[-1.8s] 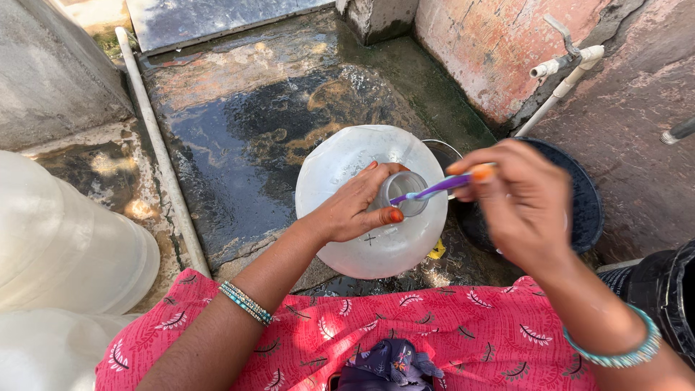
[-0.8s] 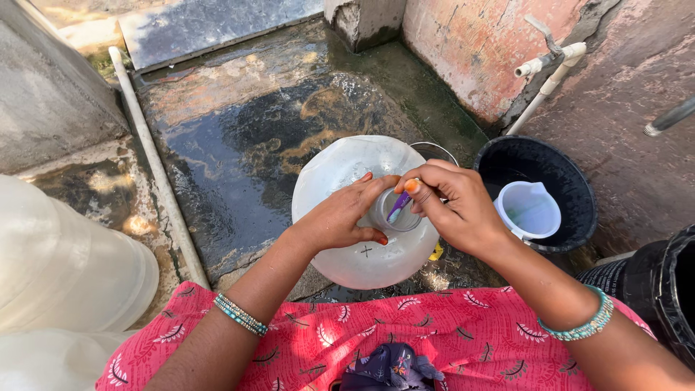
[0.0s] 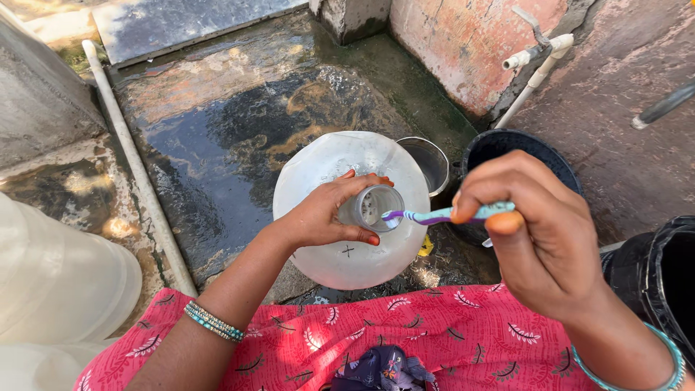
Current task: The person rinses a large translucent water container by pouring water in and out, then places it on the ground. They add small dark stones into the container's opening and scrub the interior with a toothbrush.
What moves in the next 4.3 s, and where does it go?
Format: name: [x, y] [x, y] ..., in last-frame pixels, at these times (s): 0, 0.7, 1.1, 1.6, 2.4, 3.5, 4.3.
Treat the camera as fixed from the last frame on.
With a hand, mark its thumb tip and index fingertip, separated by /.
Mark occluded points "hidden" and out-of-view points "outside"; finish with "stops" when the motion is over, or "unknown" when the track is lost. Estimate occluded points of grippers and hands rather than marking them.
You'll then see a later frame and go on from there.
purple and teal toothbrush: [443, 216] [379, 222] [423, 209] [412, 200] [403, 220] [389, 216] [393, 212]
left hand: [376, 248]/[390, 185] [369, 242]/[383, 184] [369, 253]/[384, 181] [372, 257]/[386, 184] [379, 244]/[381, 182] [379, 241]/[384, 192] [374, 247]/[390, 204]
right hand: [463, 204]/[451, 202] [385, 214]/[381, 213] [445, 188]/[431, 185] [435, 182]/[424, 183] [425, 214]/[416, 210] [394, 206]/[389, 205] [407, 193]/[401, 197]

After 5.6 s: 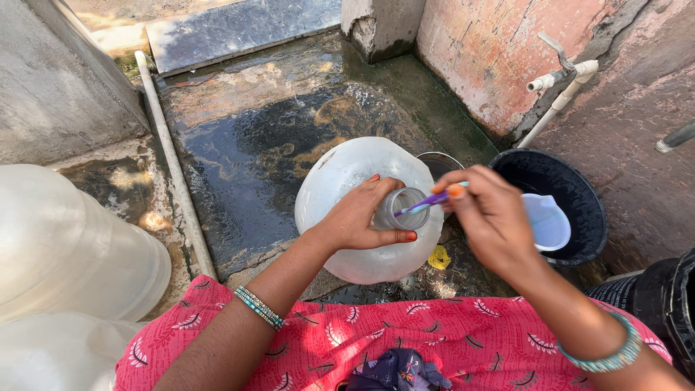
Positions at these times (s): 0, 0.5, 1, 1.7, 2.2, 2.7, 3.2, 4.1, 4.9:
large translucent water container: [369, 210] [372, 209] [375, 208] [377, 207] [373, 207] [362, 220] [368, 224] [376, 212] [373, 200]
purple and teal toothbrush: [427, 202] [426, 202] [417, 214] [434, 196] [419, 199] [412, 221] [422, 219] [420, 213] [434, 216]
left hand: [410, 240]/[401, 192] [397, 229]/[394, 182] [391, 216]/[397, 185] [406, 227]/[404, 182] [408, 237]/[401, 182] [406, 246]/[401, 198] [409, 249]/[406, 191] [402, 244]/[415, 196] [403, 235]/[405, 182]
right hand: [453, 186]/[441, 189] [449, 189]/[438, 189] [436, 214]/[428, 205] [456, 180]/[444, 177] [435, 186]/[425, 184] [424, 211]/[421, 212] [443, 203]/[435, 205] [432, 206]/[426, 204] [463, 208]/[461, 211]

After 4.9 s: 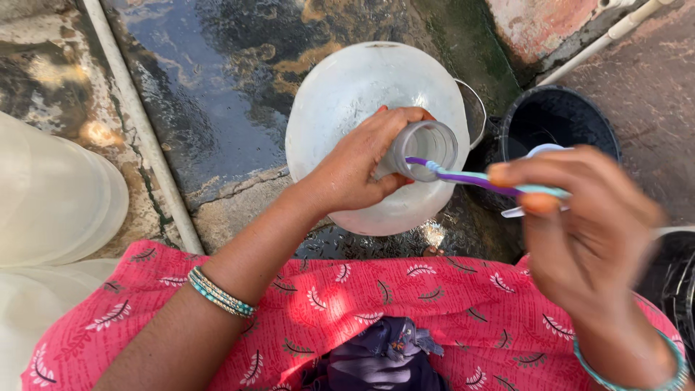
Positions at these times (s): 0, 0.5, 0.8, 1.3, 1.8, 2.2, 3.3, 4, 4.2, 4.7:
large translucent water container: [378, 138] [373, 148] [375, 151] [382, 157] [369, 159] [372, 150] [370, 153] stops
purple and teal toothbrush: [475, 179] [508, 221] [433, 177] [433, 185] [431, 185] [477, 208] [496, 224] [466, 215] [424, 187] [440, 198]
left hand: [409, 185]/[425, 118] [408, 189]/[423, 126] [407, 193]/[423, 135] [414, 201]/[419, 136] [398, 204]/[430, 150] [397, 200]/[425, 141] [395, 196]/[414, 140] [389, 199]/[413, 147] [386, 203]/[416, 153] [387, 204]/[418, 152]
right hand: [527, 175]/[513, 175] [576, 244]/[563, 238] [463, 184]/[455, 175] [455, 184]/[445, 174] [455, 180]/[443, 174] [524, 213]/[507, 201] [556, 239]/[536, 221] [511, 230]/[502, 217] [449, 190]/[441, 181] [468, 207]/[460, 195]

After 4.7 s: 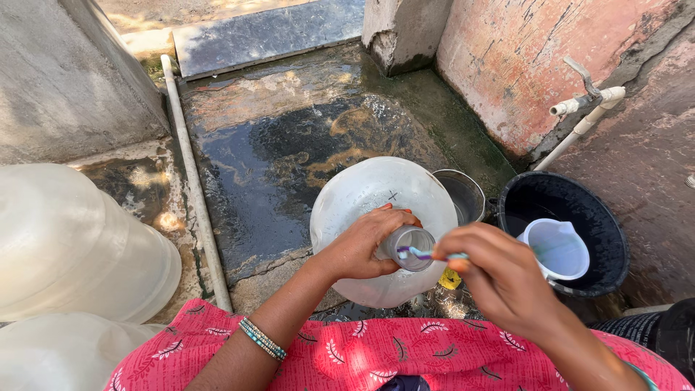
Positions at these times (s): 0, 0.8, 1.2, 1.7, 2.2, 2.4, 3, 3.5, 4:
purple and teal toothbrush: [429, 255] [416, 241] [450, 250] [482, 268] [475, 267] [422, 245] [430, 249] [435, 245] [420, 245]
left hand: [398, 270]/[419, 227] [398, 252]/[400, 205] [402, 260]/[420, 213] [411, 262]/[427, 218] stops
right hand: [450, 261]/[445, 253] [442, 250]/[433, 243] [489, 255]/[477, 248] [515, 273]/[503, 265] [495, 283]/[489, 275] [442, 263]/[437, 254] [444, 248]/[441, 244] [454, 246]/[444, 242] [430, 248]/[422, 237]

